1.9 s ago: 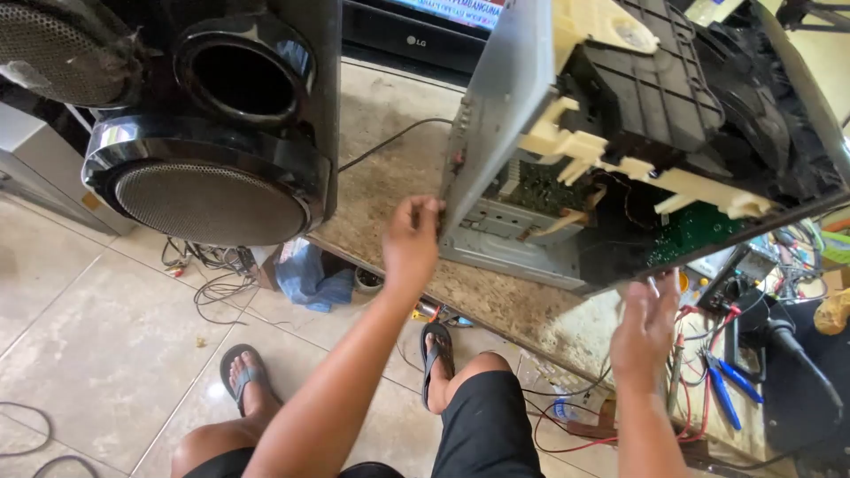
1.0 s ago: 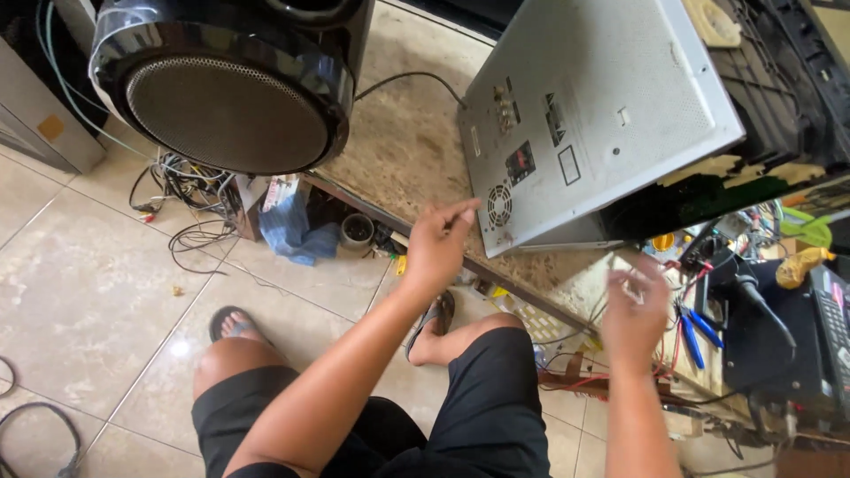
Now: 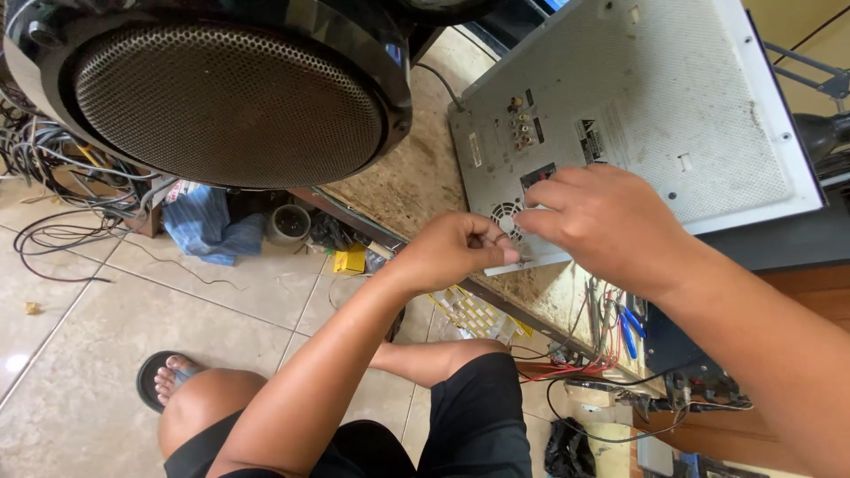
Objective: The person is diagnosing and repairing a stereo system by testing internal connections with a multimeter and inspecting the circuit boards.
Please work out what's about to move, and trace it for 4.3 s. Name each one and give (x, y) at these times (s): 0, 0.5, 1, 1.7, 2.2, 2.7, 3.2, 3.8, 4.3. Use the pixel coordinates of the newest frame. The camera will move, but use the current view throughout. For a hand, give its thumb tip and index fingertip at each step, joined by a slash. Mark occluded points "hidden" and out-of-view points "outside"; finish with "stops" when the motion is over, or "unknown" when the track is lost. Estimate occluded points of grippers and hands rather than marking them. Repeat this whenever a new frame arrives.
thin speaker wire: (199, 276) (205, 269) (207, 267) (218, 279) (222, 274) (225, 268) (223, 268) (224, 267) (224, 276)
left hand: (518, 258)/(510, 259) (503, 211)/(504, 212) (499, 190)/(500, 191) (501, 191)/(506, 192) (502, 192)/(509, 193) (505, 197)/(509, 195) (507, 196)/(507, 196) (507, 204)/(505, 198) (514, 194)/(512, 197)
right hand: (550, 218)/(533, 224) (530, 208)/(536, 209) (487, 298)/(510, 242) (499, 266)/(512, 233) (498, 266)/(515, 231) (494, 266)/(514, 236) (492, 262)/(515, 233) (497, 262)/(510, 224) (496, 262)/(513, 224)

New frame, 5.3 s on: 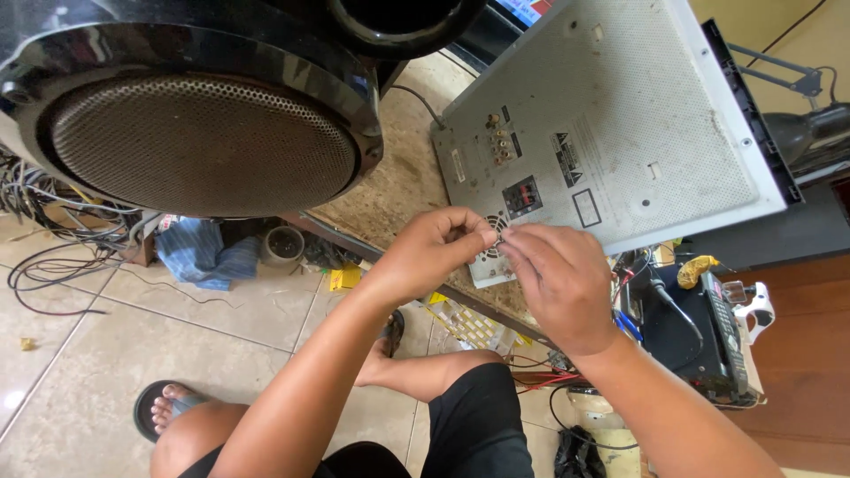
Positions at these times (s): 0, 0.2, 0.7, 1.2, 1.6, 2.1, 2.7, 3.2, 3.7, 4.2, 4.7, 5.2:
thin speaker wire: (197, 300) (190, 312) (206, 311) (210, 327) (207, 313) (209, 301) (193, 327) (213, 297) (207, 301) (205, 309) (209, 298) (204, 304)
left hand: (486, 235)/(490, 242) (485, 243)/(491, 246) (503, 254)/(512, 255) (529, 303)/(533, 312) (522, 285)/(528, 291) (482, 209)/(488, 216) (492, 198)/(495, 209) (499, 205)/(501, 208) (500, 206)/(500, 209) (503, 204)/(503, 206) (502, 208)/(497, 202) (491, 195)/(497, 188)
right hand: (505, 247)/(504, 235) (508, 250)/(509, 249) (597, 283)/(569, 284) (562, 310)/(559, 305) (633, 316)/(612, 314) (509, 302)/(489, 258) (511, 271)/(494, 240) (511, 262)/(494, 235) (513, 265)/(497, 235) (510, 259)/(500, 237) (509, 265)/(510, 241) (548, 233)/(523, 190)

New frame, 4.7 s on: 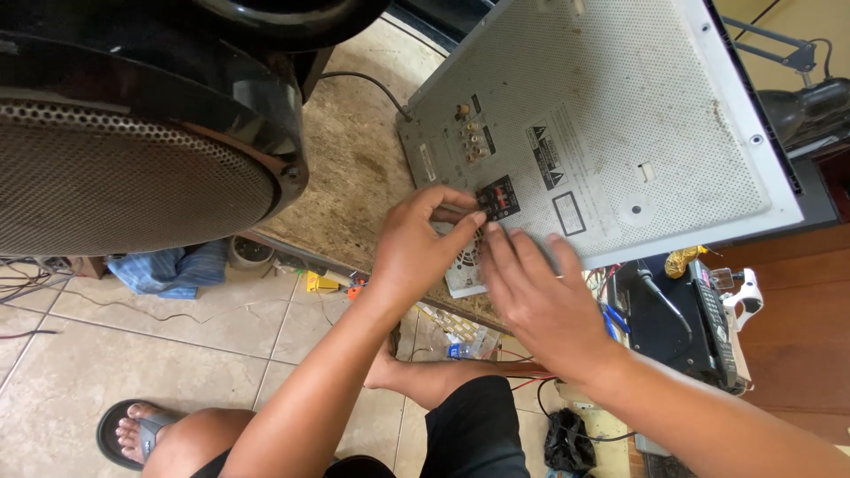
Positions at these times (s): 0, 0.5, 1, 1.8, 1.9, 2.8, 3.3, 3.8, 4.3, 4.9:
LG stereo unit with open casing: (598, 135) (598, 135) (598, 135) (598, 135) (598, 135) (598, 135) (589, 133) (556, 118) (531, 139) (513, 158)
thin speaker wire: (162, 319) (151, 329) (148, 318) (155, 323) (154, 324) (247, 321) (288, 319) stops
left hand: (477, 216)/(471, 208) (464, 201)/(470, 192) (469, 212)/(476, 200) (476, 215)/(483, 205) (476, 214)/(482, 204) (523, 300)/(516, 255) (528, 296)/(498, 289) (488, 263)/(457, 263) (445, 247)/(439, 285) (167, 256)/(71, 220)
right hand: (488, 278)/(487, 252) (530, 243)/(499, 194) (534, 224)/(504, 189) (532, 226)/(502, 188) (533, 228)/(503, 187) (655, 274)/(678, 259) (641, 230)/(666, 230) (621, 232)/(647, 226) (611, 251)/(648, 273) (566, 360)/(605, 338)

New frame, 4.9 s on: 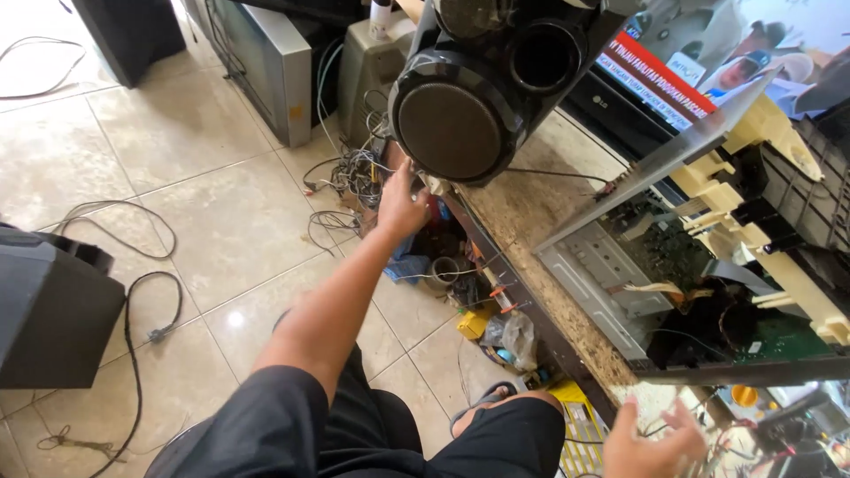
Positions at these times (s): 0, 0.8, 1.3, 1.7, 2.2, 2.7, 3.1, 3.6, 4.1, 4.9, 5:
black power cord with plug: (555, 173) (549, 163) (497, 217) (508, 256) (405, 257) (365, 339) (358, 368) (342, 324) (374, 330) (462, 425) (471, 426)
large glossy black speaker: (491, 80) (485, 59) (467, 89) (474, 80) stops
left hand: (426, 189)/(408, 160) (430, 192)/(440, 185) (422, 285)/(428, 259) (429, 349)/(429, 346) (328, 225)/(375, 232) (341, 210)/(350, 193) (347, 267)/(353, 250) (325, 253)/(326, 257) (313, 253)/(333, 271) (335, 164)/(336, 177) (360, 175)/(368, 185)
right hand: (629, 401)/(680, 407) outside (510, 13)/outside (348, 281)/(378, 260) (419, 283)/(401, 281) (393, 378)/(395, 374) (396, 303)/(389, 303) (359, 179)/(355, 180) (348, 279)/(346, 282) (386, 385)/(389, 370) (389, 391)/(393, 374)

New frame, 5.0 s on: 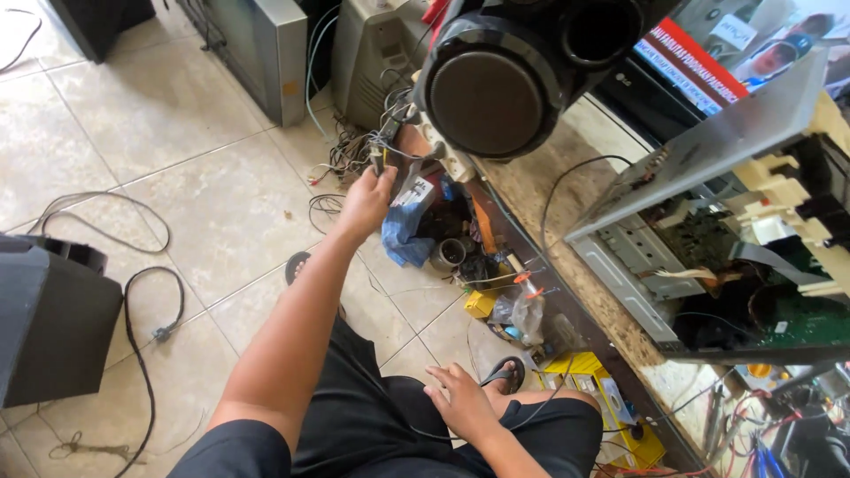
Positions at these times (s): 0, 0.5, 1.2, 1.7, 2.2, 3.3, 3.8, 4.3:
LG stereo unit with open casing: (730, 232) (730, 232) (730, 232) (730, 232) (730, 232) (761, 240) hidden hidden
black power cord with plug: (525, 422) (446, 405) (461, 409) (481, 406) (473, 403) (588, 355) stops
left hand: (391, 168)/(396, 177) (439, 187)/(424, 174) (451, 175)/(440, 172) (463, 171)/(448, 164) (458, 172)/(444, 165) (647, 269)/(612, 221) (639, 261)/(600, 217) (637, 252)/(592, 215)
right hand: (427, 387)/(426, 368) (471, 405)/(468, 386) (483, 427)/(482, 409) (485, 426)/(481, 408) (487, 422)/(482, 404) outside unknown

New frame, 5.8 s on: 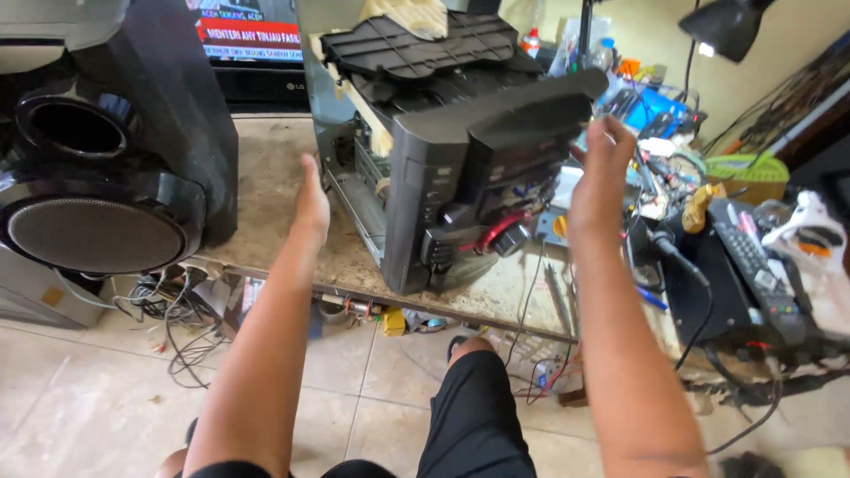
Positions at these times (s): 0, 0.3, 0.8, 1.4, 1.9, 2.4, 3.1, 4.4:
LG stereo unit with open casing: (445, 146) (473, 171) stops
left hand: (303, 157)/(312, 163) (340, 248)/(344, 238) (442, 193)/(432, 135) (440, 199)/(432, 135) (432, 190)/(436, 137) (430, 194)/(434, 137) (447, 217)/(432, 136) (217, 247)/(199, 241)
right hand: (590, 124)/(603, 122) (503, 260)/(537, 238) (533, 255)/(521, 247) (531, 256)/(518, 251) (529, 256)/(515, 256) (527, 257)/(514, 259) (525, 257)/(513, 261) (451, 413)/(464, 393)

